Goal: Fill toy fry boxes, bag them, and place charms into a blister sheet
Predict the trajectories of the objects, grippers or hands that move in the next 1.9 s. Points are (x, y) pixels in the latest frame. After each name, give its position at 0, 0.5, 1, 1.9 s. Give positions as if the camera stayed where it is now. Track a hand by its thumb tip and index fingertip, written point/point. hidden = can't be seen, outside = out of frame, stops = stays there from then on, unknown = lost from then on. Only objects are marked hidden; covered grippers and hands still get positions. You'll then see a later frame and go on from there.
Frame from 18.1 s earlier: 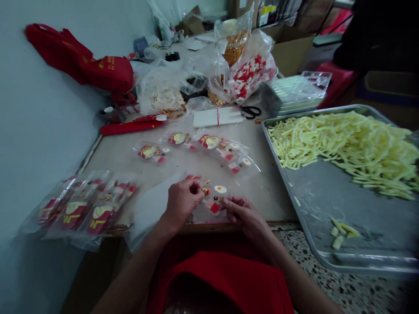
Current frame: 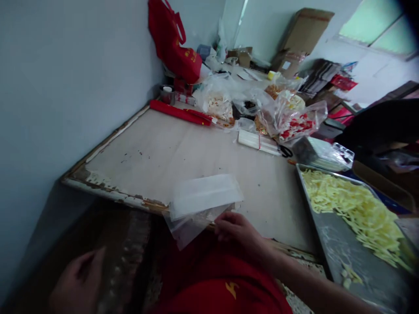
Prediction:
stack of clear plastic bags: (204, 199) (206, 198) (223, 196) (257, 139)
right hand: (215, 224)/(215, 227) (228, 197)/(222, 198) (246, 185)/(242, 182) (265, 141)/(264, 148)

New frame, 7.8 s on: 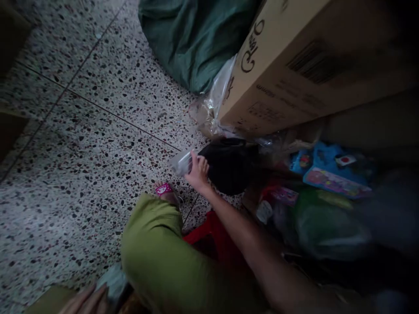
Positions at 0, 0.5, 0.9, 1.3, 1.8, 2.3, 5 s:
stack of clear blister sheets: (185, 163) (220, 276) hidden hidden hidden hidden hidden
right hand: (189, 172)/(192, 153) (268, 294)/(270, 227) unknown

